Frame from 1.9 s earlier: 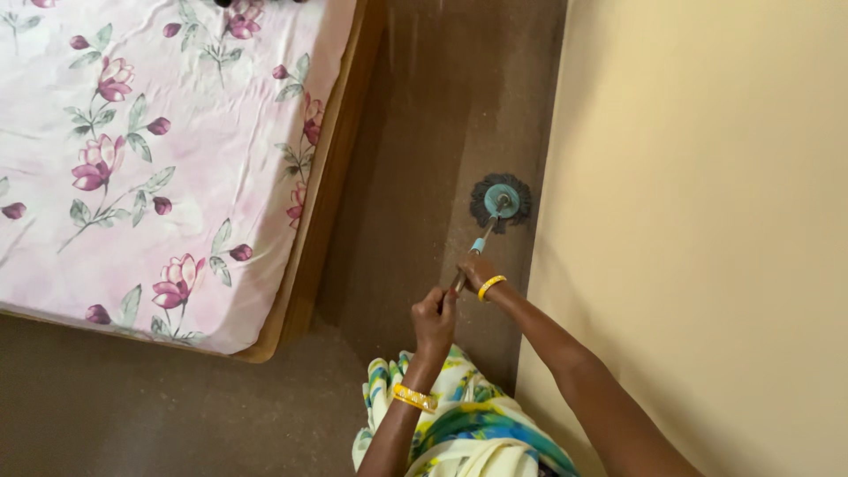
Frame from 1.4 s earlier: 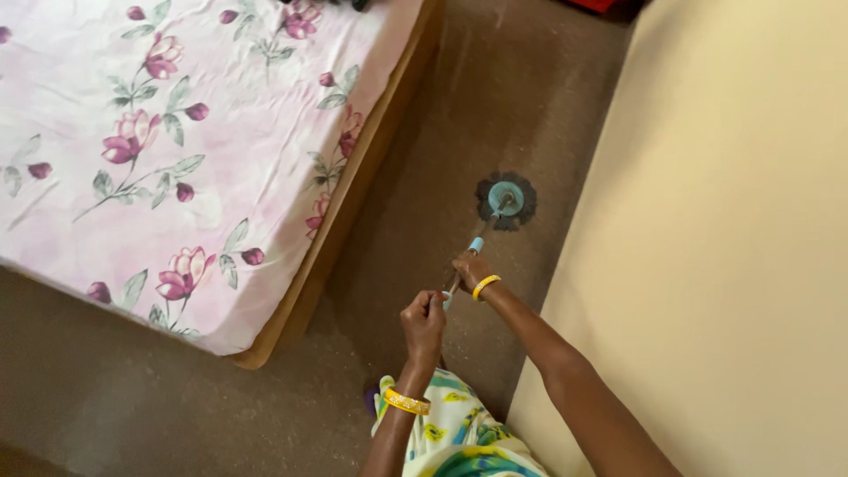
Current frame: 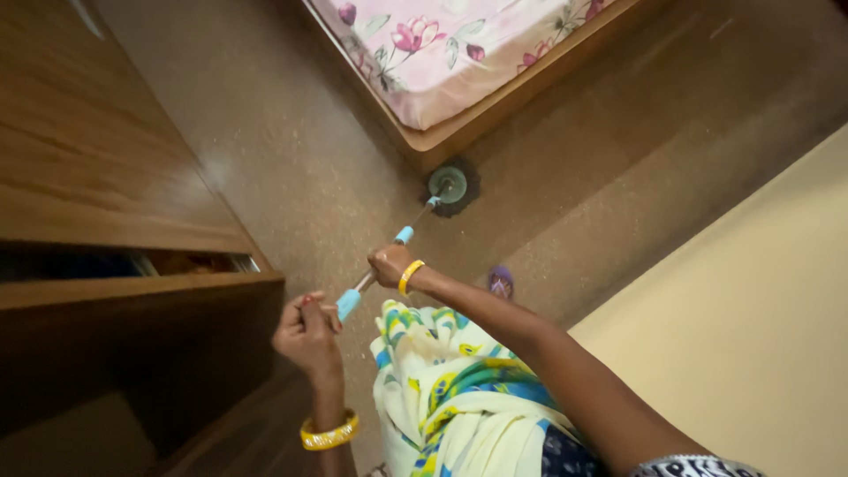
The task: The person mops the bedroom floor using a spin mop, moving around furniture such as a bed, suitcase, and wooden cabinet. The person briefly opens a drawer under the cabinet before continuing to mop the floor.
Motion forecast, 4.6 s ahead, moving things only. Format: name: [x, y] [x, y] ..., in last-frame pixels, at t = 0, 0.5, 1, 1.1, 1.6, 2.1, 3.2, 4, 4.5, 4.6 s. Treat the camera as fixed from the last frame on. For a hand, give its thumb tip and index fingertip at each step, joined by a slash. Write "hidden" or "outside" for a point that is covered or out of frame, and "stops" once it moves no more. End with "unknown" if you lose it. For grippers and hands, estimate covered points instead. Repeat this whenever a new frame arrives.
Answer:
spin mop with blue head and metal handle: [405, 235] [464, 211] [612, 189] [632, 198] [622, 219] [425, 223] [530, 263] [564, 316] [477, 383] [459, 398]
left hand: [312, 299]/[323, 299] [373, 244]/[383, 248] [553, 206]/[561, 218] [577, 211]/[583, 223] [567, 219]/[572, 224] [319, 245]/[326, 250] [453, 269]/[460, 278] [514, 303]/[507, 317] [445, 320]/[441, 332] [436, 316]/[436, 332]
right hand: [378, 272]/[378, 269] [428, 244]/[429, 239] [569, 213]/[569, 210] [587, 221]/[589, 217] [565, 244]/[571, 240] [382, 251]/[387, 244] [488, 271]/[491, 269] [516, 312]/[521, 310] [437, 330]/[446, 335] [424, 332]/[431, 336]

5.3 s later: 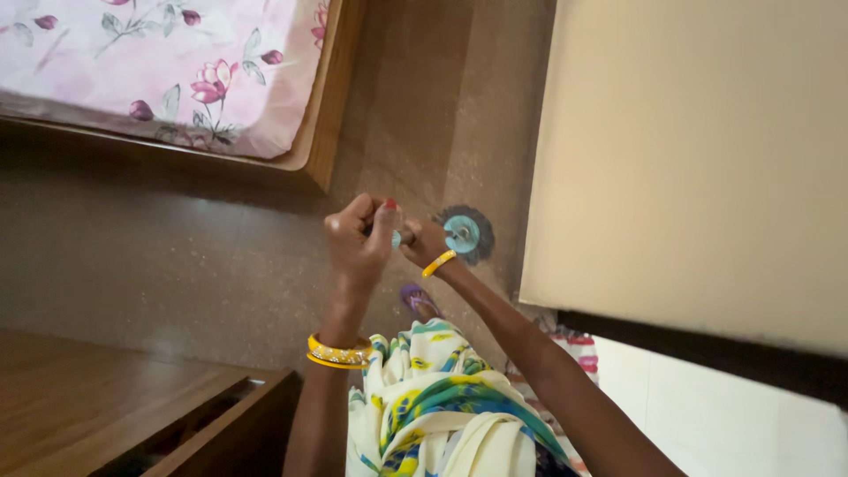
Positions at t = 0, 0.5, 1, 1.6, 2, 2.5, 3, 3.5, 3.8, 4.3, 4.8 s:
spin mop with blue head and metal handle: [447, 235] [399, 180] [318, 272] [383, 289] [441, 308] [339, 323] [175, 254] [159, 211] [205, 226] [261, 237] [145, 183]
left hand: [385, 202]/[387, 211] [357, 231]/[367, 232] [283, 370]/[296, 364] [309, 372]/[324, 370] [352, 344]/[364, 347] [253, 410]/[262, 407] [156, 318]/[168, 311] [192, 241]/[196, 235] [214, 265]/[218, 256] [295, 271]/[298, 264] [187, 182]/[192, 181]
right hand: [405, 244]/[407, 239] [379, 221]/[383, 216] [329, 310]/[325, 308] [367, 324]/[372, 314] [398, 335]/[411, 318] [325, 346]/[330, 339] [218, 291]/[216, 284] [224, 245]/[205, 235] [248, 255]/[240, 253] [307, 261]/[300, 259] [203, 202]/[186, 212]

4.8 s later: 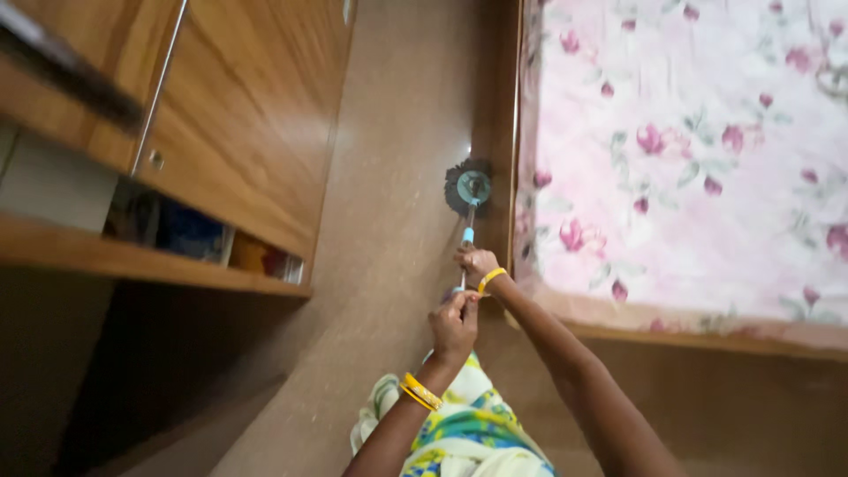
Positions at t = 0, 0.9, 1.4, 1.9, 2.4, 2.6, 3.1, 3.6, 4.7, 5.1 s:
spin mop with blue head and metal handle: [469, 235] [493, 148] [493, 89] outside outside outside outside outside outside outside
left hand: [472, 294]/[474, 295] [497, 194]/[477, 178] [481, 168]/[472, 156] [495, 67]/[491, 64] [467, 43]/[466, 45] [456, 32]/[455, 33] [474, 23]/[474, 26] [479, 14]/[469, 23] [436, 21]/[436, 28] [402, 21]/[406, 28]
right hand: [458, 266]/[447, 253] [492, 202]/[488, 207] [497, 136]/[496, 140] [511, 8]/[511, 13] [489, 27]/[485, 35] [489, 31]/[486, 36] outside outside outside/[435, 8] outside/[398, 11]

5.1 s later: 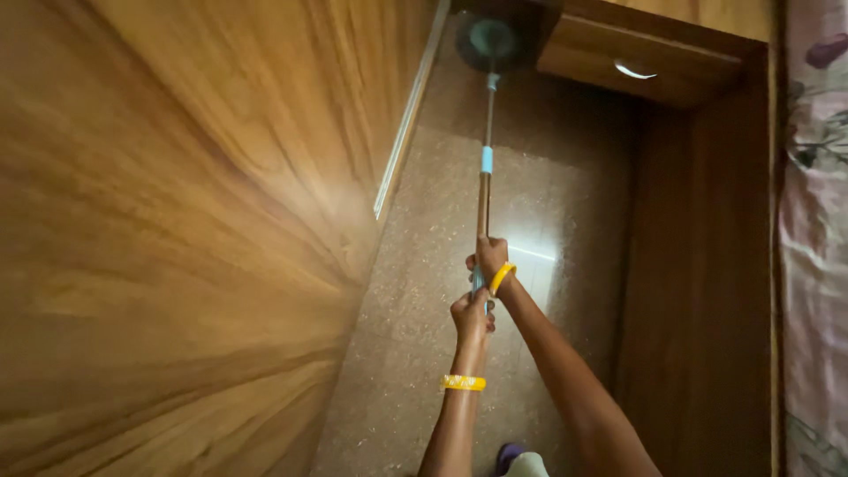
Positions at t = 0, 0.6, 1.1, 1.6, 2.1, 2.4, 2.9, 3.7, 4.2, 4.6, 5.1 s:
spin mop with blue head and metal handle: [486, 162] [476, 225] [458, 337] [428, 405] [463, 180] [549, 70] [696, 84] outside outside [559, 423] [808, 387]
left hand: [485, 288]/[489, 297] [499, 390]/[503, 396] outside outside [385, 391]/[407, 370] [520, 175]/[519, 173] [718, 175]/[708, 189] unknown
right hand: [481, 233]/[477, 252] [483, 314]/[479, 330] [454, 439]/outside outside [416, 327]/[416, 308] [483, 198]/[487, 175] [622, 187]/[619, 174] outside outside outside [662, 453]/[676, 440]

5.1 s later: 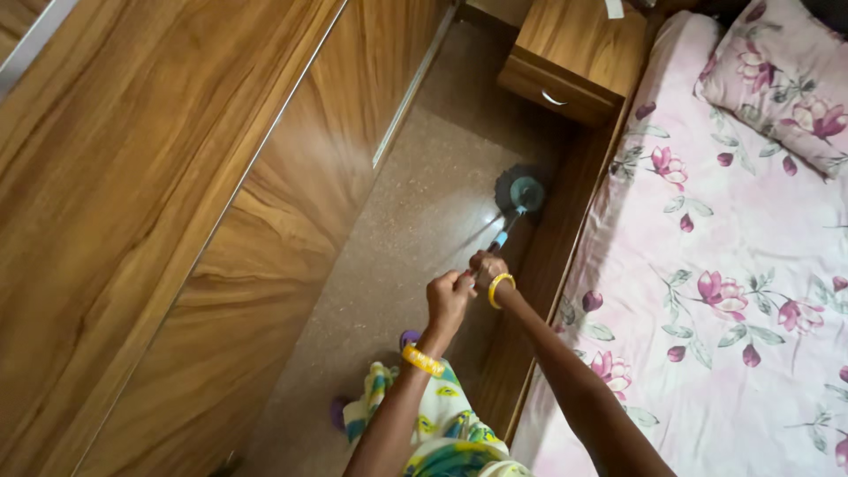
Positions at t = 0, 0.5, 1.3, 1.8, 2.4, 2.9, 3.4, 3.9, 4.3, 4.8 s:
spin mop with blue head and metal handle: [502, 237] [420, 283] [261, 437] [350, 351] [464, 346] [397, 392] [285, 432] [334, 338] [290, 412] outside
left hand: [468, 274]/[469, 284] [382, 353]/[387, 357] outside [313, 426]/[317, 433] [432, 399]/[430, 405] [334, 461]/[338, 464] outside [303, 414]/[313, 420] outside outside
right hand: [464, 268]/[471, 264] [394, 323]/[396, 320] [255, 465]/[258, 457] [330, 383]/[335, 377] [430, 367]/[434, 364] [352, 407]/[356, 402] [267, 463]/[269, 457] [316, 380]/[323, 373] [279, 451]/[285, 447] outside

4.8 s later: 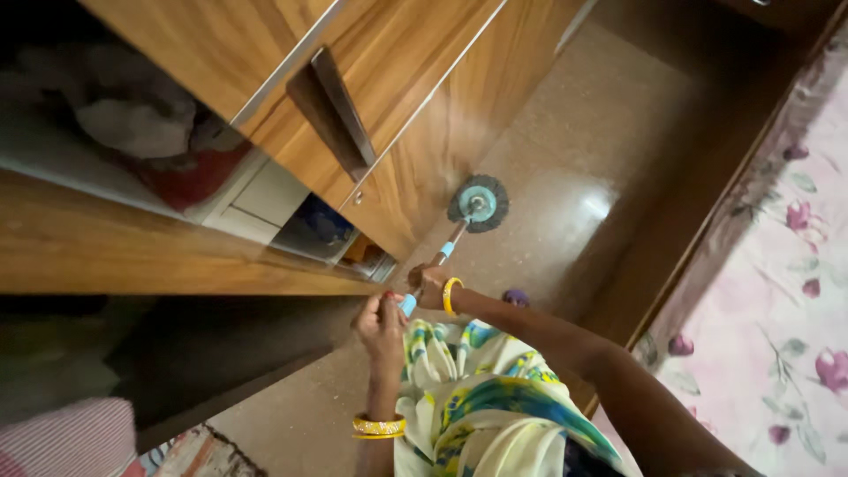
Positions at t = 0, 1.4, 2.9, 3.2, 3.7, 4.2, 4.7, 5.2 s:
spin mop with blue head and metal handle: [448, 248] [633, 237] [412, 320] [465, 273] [590, 231] [561, 275] [407, 375] [382, 372]
left hand: [392, 295]/[402, 301] [602, 265]/[600, 274] [353, 388]/[363, 392] [430, 333]/[437, 341] [571, 274]/[571, 282] [522, 315]/[518, 319] [345, 447]/[353, 445] [332, 461]/[336, 459]
right hand: [412, 292]/[415, 287] [580, 261]/[585, 259] [386, 352]/[386, 349] [436, 316]/[444, 315] [551, 264]/[558, 263] [513, 303]/[517, 298] [369, 402]/[375, 401] [360, 409]/[358, 404]

